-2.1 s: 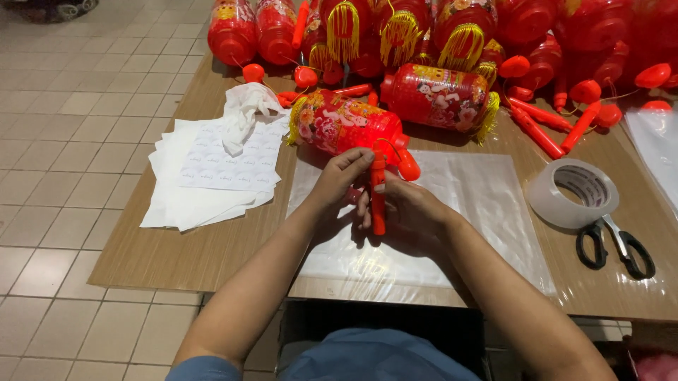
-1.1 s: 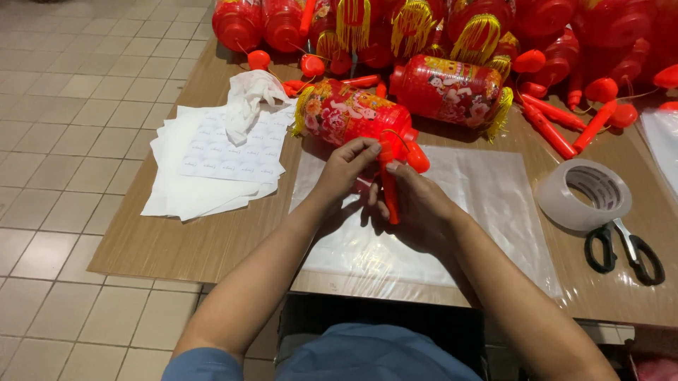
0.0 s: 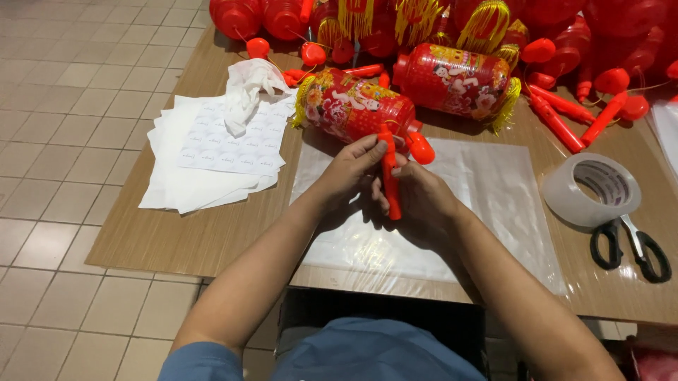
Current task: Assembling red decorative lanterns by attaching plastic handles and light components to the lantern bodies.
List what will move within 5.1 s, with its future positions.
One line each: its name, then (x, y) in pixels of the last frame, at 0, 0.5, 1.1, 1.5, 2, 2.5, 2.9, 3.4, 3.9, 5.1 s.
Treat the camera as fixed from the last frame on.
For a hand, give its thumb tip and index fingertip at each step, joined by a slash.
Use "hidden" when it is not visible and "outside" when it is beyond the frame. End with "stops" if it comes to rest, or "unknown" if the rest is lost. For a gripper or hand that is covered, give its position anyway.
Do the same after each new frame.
left hand: (386, 142)/(401, 146) (382, 141)/(399, 138) (381, 135)/(395, 127) (381, 132)/(390, 126) (380, 131)/(382, 123) (382, 141)/(384, 131) (387, 145)/(390, 134) (391, 145)/(394, 137) stops
right hand: (391, 181)/(365, 176) (385, 169)/(360, 170) (372, 173)/(360, 148) (385, 161)/(376, 180) (388, 154)/(389, 191) (372, 183)/(362, 161) (374, 179)/(362, 158) (376, 176)/(368, 161) (377, 173)/(369, 161) (372, 177)/(362, 166)

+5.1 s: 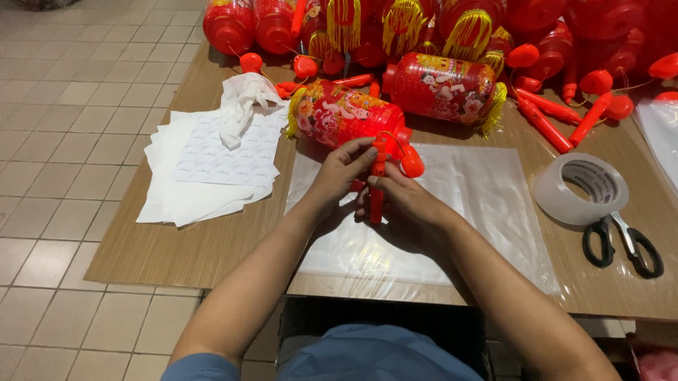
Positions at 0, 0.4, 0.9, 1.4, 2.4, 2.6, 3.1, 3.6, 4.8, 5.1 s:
red plastic handle tube: (376, 192) (377, 191) (377, 191) (384, 192) (380, 186) (376, 184) (376, 188) (376, 185) (374, 172) (381, 179)
small red handle cap: (380, 146) (380, 146) (378, 146) (377, 146) (361, 138) (359, 139) (356, 139) (354, 142) stops
red plastic heart ornament: (411, 162) (411, 162) (411, 160) (407, 158) (396, 147) (392, 148) (397, 137) (391, 147) (386, 143) (388, 135)
left hand: (382, 158)/(384, 145) (380, 156)/(383, 144) (382, 152)/(385, 140) (376, 147)/(378, 137) (363, 136)/(374, 135) (365, 139)/(368, 137) (352, 134)/(372, 137) (363, 141)/(366, 142) (357, 134)/(367, 138) (357, 132)/(377, 140)
right hand: (361, 184)/(352, 174) (373, 164)/(353, 182) (374, 160)/(355, 186) (371, 161)/(361, 200) (366, 174)/(359, 199) (361, 176)/(355, 186) (369, 172)/(350, 166) (362, 183)/(355, 171) (364, 175)/(363, 177) (372, 165)/(364, 173)

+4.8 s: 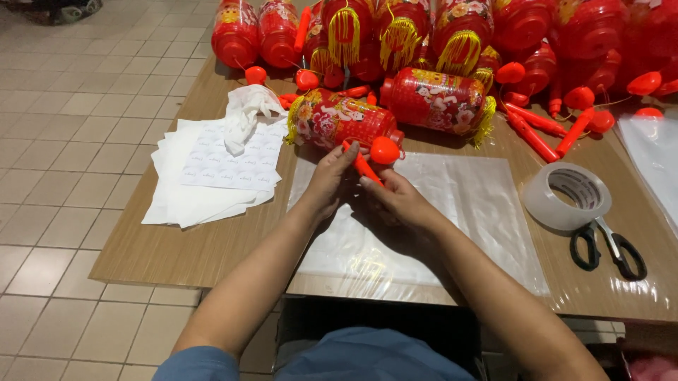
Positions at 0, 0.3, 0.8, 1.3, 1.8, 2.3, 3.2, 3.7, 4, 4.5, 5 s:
red plastic handle tube: (373, 178) (381, 184) (382, 174) (374, 169) (373, 167) (376, 162) (394, 155) (413, 148) (399, 149) (424, 142) (407, 172)
small red handle cap: (350, 148) (351, 148) (360, 145) (356, 145) (352, 149) (343, 139) hidden hidden hidden (343, 165) (343, 165)
red plastic heart ornament: (385, 151) (387, 144) (391, 139) (385, 146) (382, 146) (370, 129) (380, 153) (385, 166) stops
left hand: (358, 142)/(366, 147) (357, 140)/(376, 148) (358, 138)/(379, 143) (355, 147)/(365, 151) (355, 145)/(367, 148) (353, 133)/(359, 137) (347, 143)/(387, 161) (359, 149)/(389, 165) (355, 153)/(385, 168) (374, 166)/(385, 161) (375, 183)/(386, 158)
right hand: (363, 180)/(363, 182) (371, 171)/(364, 179) (372, 173)/(361, 173) (359, 178)/(367, 166) (360, 175)/(357, 177) (367, 178)/(371, 177) (399, 170)/(390, 154) (413, 167)/(411, 149) (403, 167)/(393, 155) (429, 158)/(424, 140) (400, 168)/(405, 146)

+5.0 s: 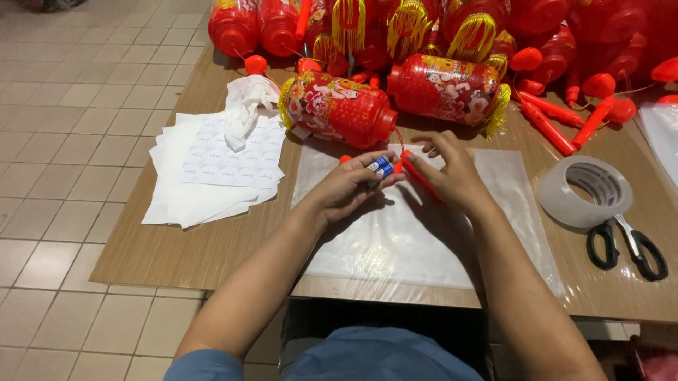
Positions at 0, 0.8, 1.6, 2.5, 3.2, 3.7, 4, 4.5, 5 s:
red plastic handle tube: (422, 177) (442, 165) (442, 165) (442, 165) (442, 165) (442, 165) (442, 165) (442, 165) (437, 177)
blue and silver AA battery: (382, 173) (383, 177) (532, 133) (525, 127) stops
blue and silver AA battery: (376, 165) (378, 173) (380, 164) (396, 169) (402, 190) (567, 107) (545, 130) (532, 133) (531, 135)
left hand: (381, 179)/(393, 152) (377, 180)/(389, 150) (371, 171)/(380, 144) (394, 168)/(399, 162) (397, 167)/(393, 165) (395, 168)/(387, 154) (397, 170)/(387, 153) (368, 147)/(364, 139) (347, 159)/(353, 143)
right hand: (408, 163)/(413, 139) (384, 194)/(385, 170) (522, 131)/(531, 124) (511, 136)/(537, 117) (404, 196)/(399, 175) (555, 116)/(575, 96) (538, 134)/(555, 122) (525, 139)/(543, 125) (423, 176)/(436, 159)

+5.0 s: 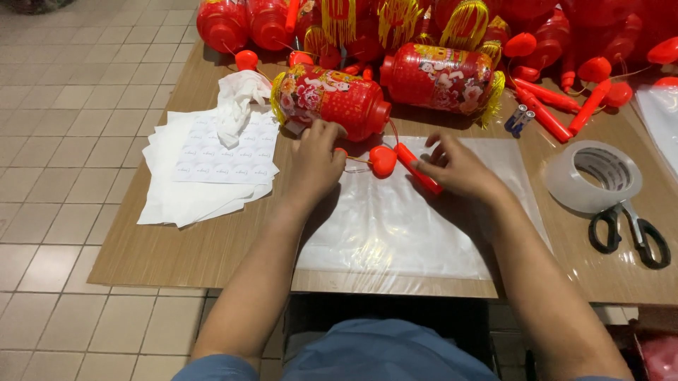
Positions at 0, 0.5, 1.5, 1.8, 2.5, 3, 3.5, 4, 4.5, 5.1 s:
red plastic handle tube: (418, 169) (433, 156) (377, 164) (377, 164) (384, 176) (393, 166) (392, 161) (394, 164) (392, 164) (391, 176)
small red handle cap: (340, 153) (361, 157) (351, 133) (350, 135) (357, 134) (354, 135) (350, 131) (346, 127) (346, 127) (351, 130)
red plastic heart ornament: (382, 161) (390, 154) (365, 141) (365, 142) (372, 147) (369, 144) (364, 139) (362, 135) (361, 135) (365, 139)
left hand: (339, 154)/(344, 137) (379, 176)/(376, 163) (366, 133)/(359, 125) (369, 135)/(361, 129) (366, 137)/(369, 127) (361, 133)/(364, 124) (355, 130)/(359, 117) (350, 125)/(356, 110) (349, 124)/(355, 111) (353, 128)/(362, 117)
right hand: (416, 168)/(429, 151) (436, 160)/(436, 153) (379, 172)/(389, 156) (379, 171)/(388, 152) (393, 158)/(374, 174) (374, 172)/(379, 163) (389, 161)/(382, 169) (396, 152)/(382, 177) (381, 173)/(388, 160) (382, 167)/(371, 169)

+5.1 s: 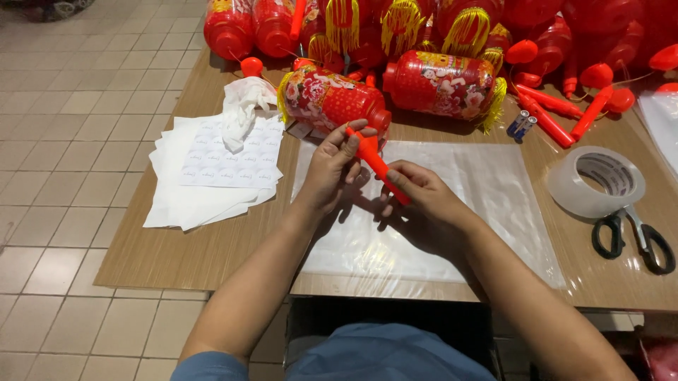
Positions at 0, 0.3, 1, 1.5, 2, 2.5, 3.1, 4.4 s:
red plastic handle tube: (390, 179) (387, 203) (433, 170) (477, 171) (424, 161) (420, 190) (426, 151) (417, 161)
small red handle cap: (354, 134) (380, 155) (434, 117) (460, 114) (411, 135) hidden hidden hidden
red plastic heart ornament: (368, 143) (384, 137) (420, 123) (428, 127) (395, 161) (392, 200) (401, 189) hidden
crumpled white tissue: (245, 108) (245, 108) (253, 96) (233, 64) (472, 194) (399, 151) (350, 133) (373, 163)
left hand: (356, 133)/(365, 122) (391, 165)/(395, 148) (256, 104)/(238, 85) (220, 60)/(220, 60) (461, 217)/(465, 207) (405, 149)/(390, 141) (346, 115)/(336, 116) (386, 159)/(387, 149)
right hand: (384, 171)/(373, 173) (373, 199)/(363, 186) (419, 153)/(424, 143) (460, 140)/(443, 116) (428, 146)/(428, 167) (407, 170)/(397, 136) (415, 161)/(409, 162) (405, 165)/(408, 148)

